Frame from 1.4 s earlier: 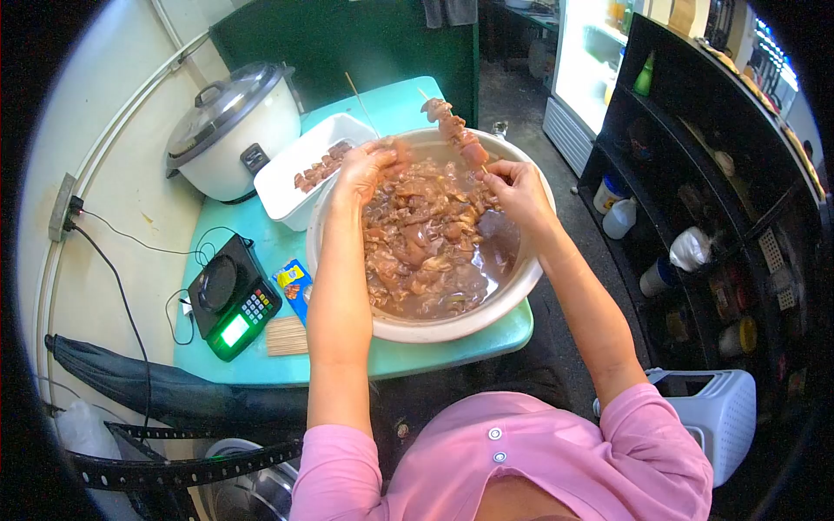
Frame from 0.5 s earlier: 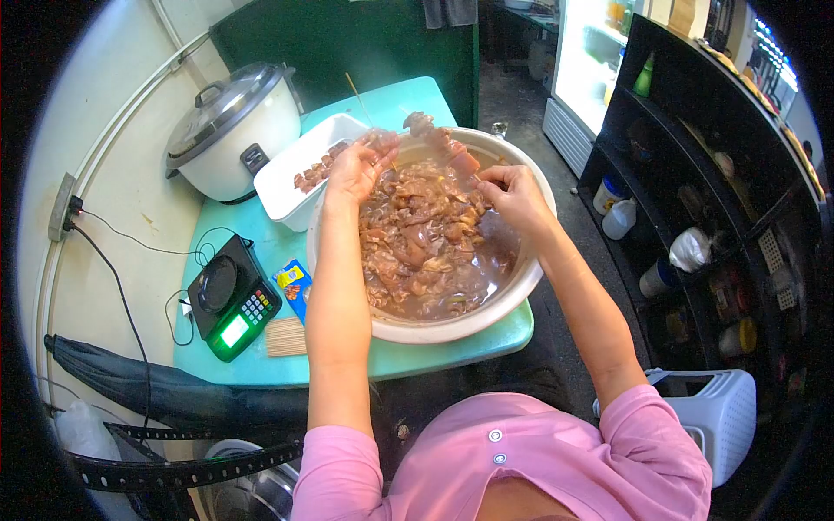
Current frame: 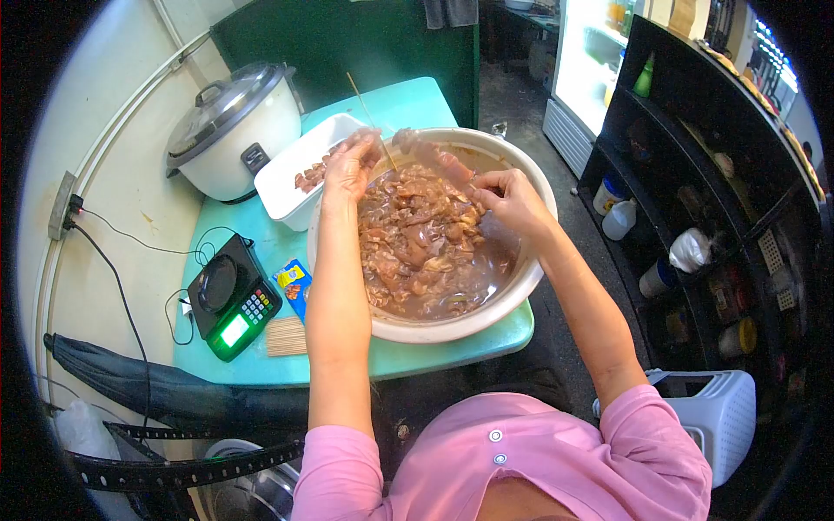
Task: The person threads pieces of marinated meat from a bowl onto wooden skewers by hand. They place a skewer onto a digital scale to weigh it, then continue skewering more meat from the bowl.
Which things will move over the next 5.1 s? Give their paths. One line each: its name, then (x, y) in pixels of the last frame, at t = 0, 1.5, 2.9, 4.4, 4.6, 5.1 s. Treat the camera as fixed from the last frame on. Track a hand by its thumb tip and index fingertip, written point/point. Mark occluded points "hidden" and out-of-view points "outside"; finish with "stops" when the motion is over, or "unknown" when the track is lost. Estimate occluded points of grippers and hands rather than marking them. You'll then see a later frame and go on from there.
piece of marinated meat: (364, 141) (366, 143) (384, 147) stops
left hand: (368, 131)/(366, 125) (366, 129)/(358, 125) (373, 127)/(380, 128) stops

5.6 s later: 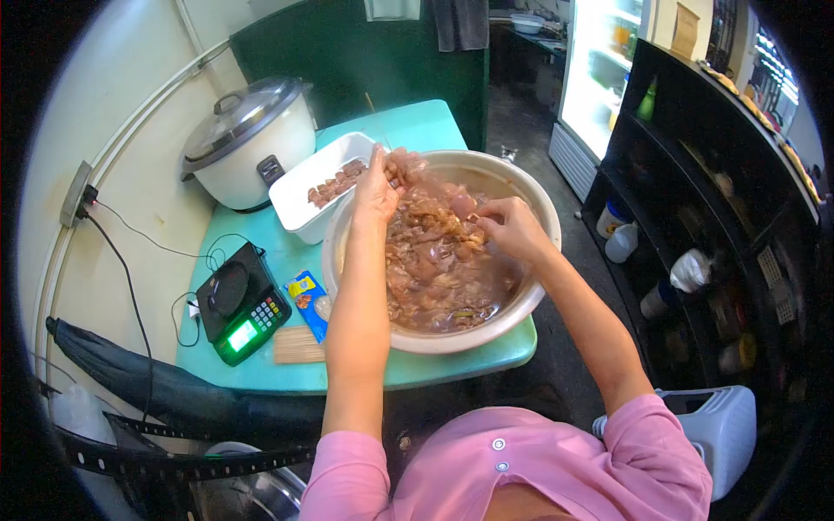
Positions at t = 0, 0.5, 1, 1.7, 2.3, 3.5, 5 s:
wooden skewer threaded with meat: (437, 185) (441, 181) (444, 174) (449, 164) (441, 177) stops
piece of marinated meat: (400, 162) (410, 156) (412, 147) (415, 134) (403, 156) stops
left hand: (385, 146)/(396, 148) (402, 143)/(410, 141) (408, 146)/(409, 141) (412, 142)/(415, 139) (402, 141)/(404, 139) stops
right hand: (482, 219)/(478, 212) (486, 215)/(484, 209) (488, 213)/(486, 207) (491, 204)/(491, 199) unknown

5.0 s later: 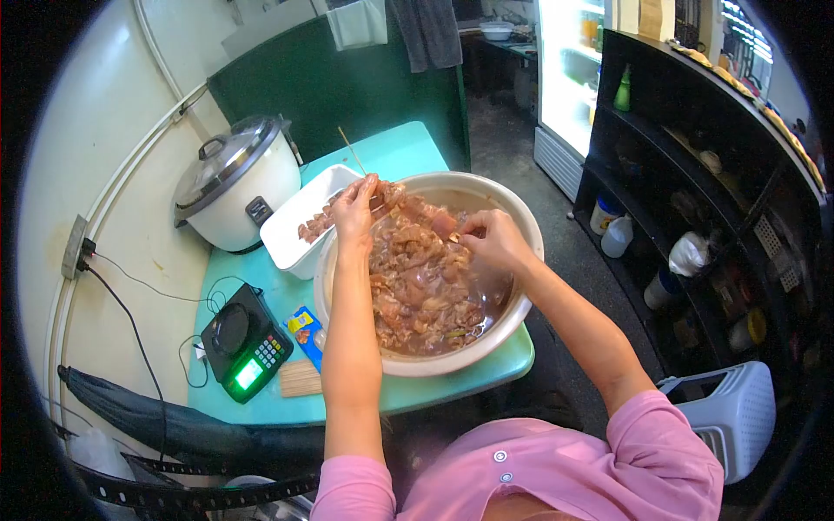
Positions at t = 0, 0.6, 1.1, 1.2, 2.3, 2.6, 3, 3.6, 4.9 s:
piece of marinated meat: (377, 193) (376, 194) (375, 194) (374, 194) (375, 189) (374, 190) (378, 185) (379, 181) (390, 177)
left hand: (371, 173)/(377, 174) (368, 177)/(373, 178) (371, 176)/(375, 180) (369, 176)/(374, 179) (379, 182)/(381, 178) (381, 182)/(381, 178) (392, 182)/(386, 174) (380, 174)/(387, 171) (404, 183)/(409, 176)

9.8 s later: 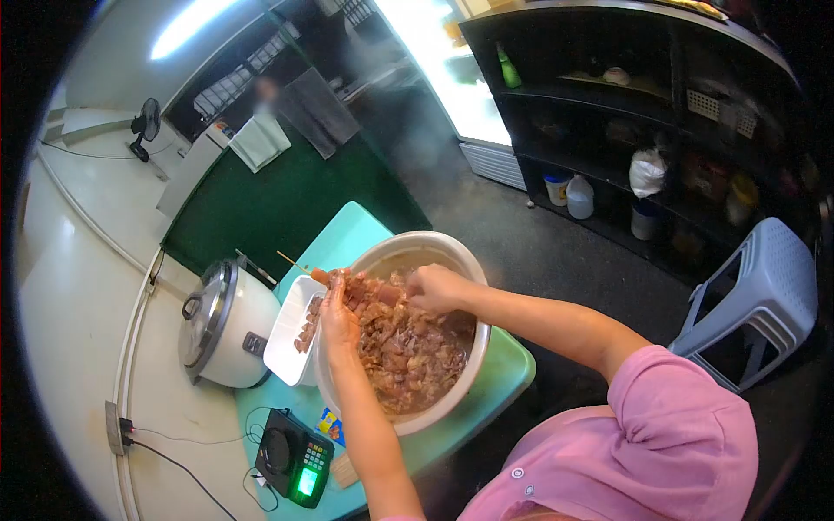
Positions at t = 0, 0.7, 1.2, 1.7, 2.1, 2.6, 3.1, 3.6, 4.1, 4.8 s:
piece of marinated meat: (321, 276) (320, 276) (322, 273) (320, 276) (323, 290) (324, 293) (326, 293) (327, 295) (325, 296) (320, 303)
left hand: (336, 275)/(345, 268) (339, 275)/(346, 268) (345, 273)/(349, 268) (338, 273)/(346, 269) (308, 284)/(320, 272) (310, 284)/(319, 273) (312, 282)/(322, 275) (313, 284)/(322, 275) (310, 284)/(322, 274) (296, 290)/(321, 284)

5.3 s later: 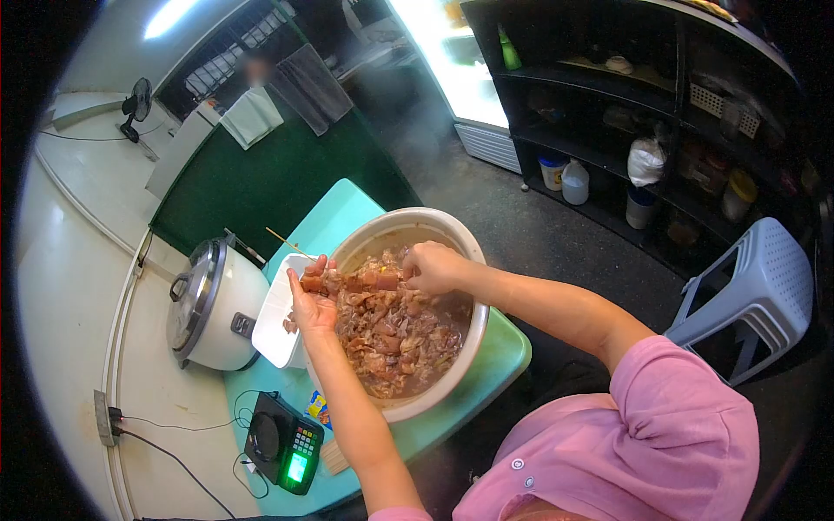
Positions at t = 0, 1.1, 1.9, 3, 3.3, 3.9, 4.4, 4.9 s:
left hand: (287, 267)/(312, 264) (295, 264)/(315, 255) (291, 266)/(317, 253) (313, 260)/(318, 251) (306, 260)/(320, 251) unknown

